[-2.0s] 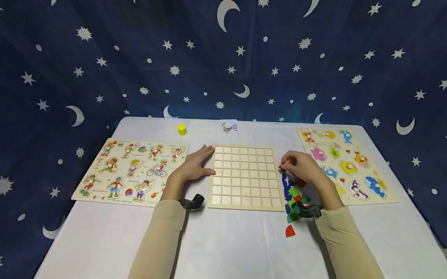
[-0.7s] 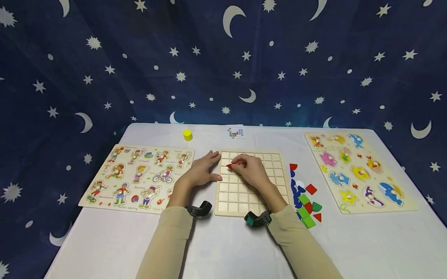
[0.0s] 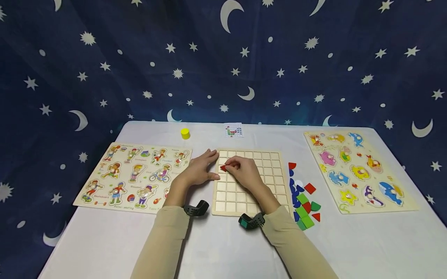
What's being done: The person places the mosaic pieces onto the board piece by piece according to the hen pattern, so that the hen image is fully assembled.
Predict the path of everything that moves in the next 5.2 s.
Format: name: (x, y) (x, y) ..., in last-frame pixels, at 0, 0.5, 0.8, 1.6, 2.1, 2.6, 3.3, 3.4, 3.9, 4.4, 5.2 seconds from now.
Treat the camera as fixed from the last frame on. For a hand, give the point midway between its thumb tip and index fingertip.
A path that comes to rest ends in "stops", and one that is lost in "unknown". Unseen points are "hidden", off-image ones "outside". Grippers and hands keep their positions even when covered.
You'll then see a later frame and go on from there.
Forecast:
red quarter-circle piece: hidden hidden hidden hidden hidden (301, 231) (308, 196) (307, 196) (305, 197) (306, 195) (252, 165)
light green square piece: (302, 212) (302, 212) (302, 212) (302, 212) hidden hidden (304, 189) stops
dark green quarter-circle piece: (302, 225) (302, 225) (302, 225) (302, 225) (302, 225) (302, 225) (299, 191) stops
right hand: (227, 166) (225, 168) (225, 168) (226, 167) (257, 174) (295, 218) (303, 186) (304, 185) (311, 200) (309, 198) (255, 167)

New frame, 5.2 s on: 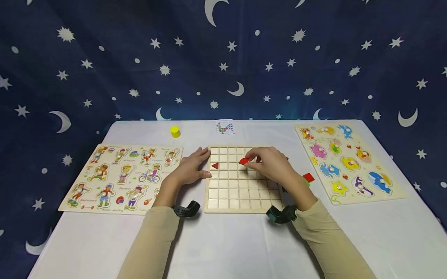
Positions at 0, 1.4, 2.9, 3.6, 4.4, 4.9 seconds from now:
red quarter-circle piece: (244, 161) (224, 158) stops
right hand: (247, 163) (226, 156) (226, 157) (258, 150) (290, 172) (290, 172)

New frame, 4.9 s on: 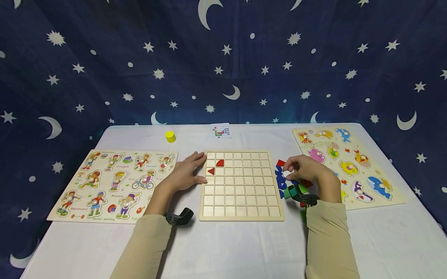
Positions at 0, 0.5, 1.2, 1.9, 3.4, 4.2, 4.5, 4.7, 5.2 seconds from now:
white round eye piece: (286, 174) (287, 173) (284, 161) (260, 154) (224, 171) (219, 170) stops
right hand: (288, 176) (288, 177) (283, 164) (260, 155) (224, 171) (219, 171) stops

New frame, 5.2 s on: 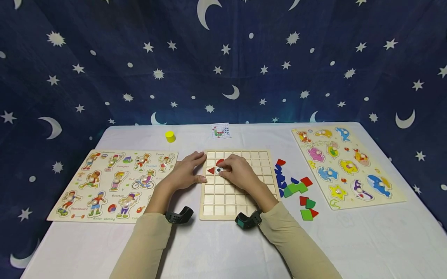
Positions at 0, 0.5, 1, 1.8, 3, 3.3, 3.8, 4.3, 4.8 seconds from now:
light green square piece: (293, 188) (293, 188) (289, 182) (283, 173) (286, 172) (285, 171) (256, 160) (226, 169) (220, 177)
right hand: (219, 170) (224, 167) (277, 166) (284, 170) (286, 176) (285, 173) (259, 159) (227, 169) (220, 176)

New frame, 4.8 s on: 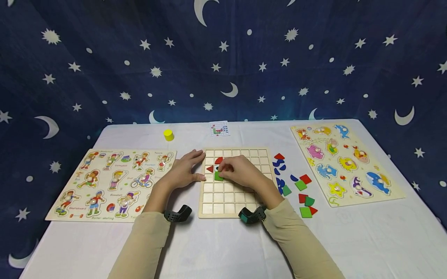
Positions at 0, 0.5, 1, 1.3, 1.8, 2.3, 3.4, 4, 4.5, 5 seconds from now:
right hand: (219, 175) (220, 178) (220, 179) (221, 179) (221, 179) (221, 179) (305, 186) stops

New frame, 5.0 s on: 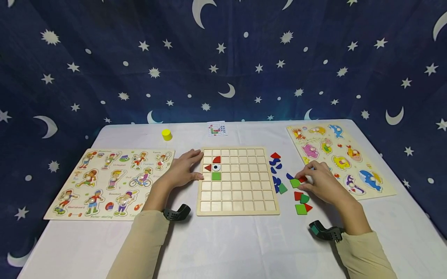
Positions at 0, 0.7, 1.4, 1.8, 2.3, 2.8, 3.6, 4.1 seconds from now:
light green square piece: (295, 183) (271, 176) (223, 182) (217, 185) stops
right hand: (299, 185) (275, 177) (226, 183) (220, 185) (218, 186) (218, 186) (274, 180) (280, 188)

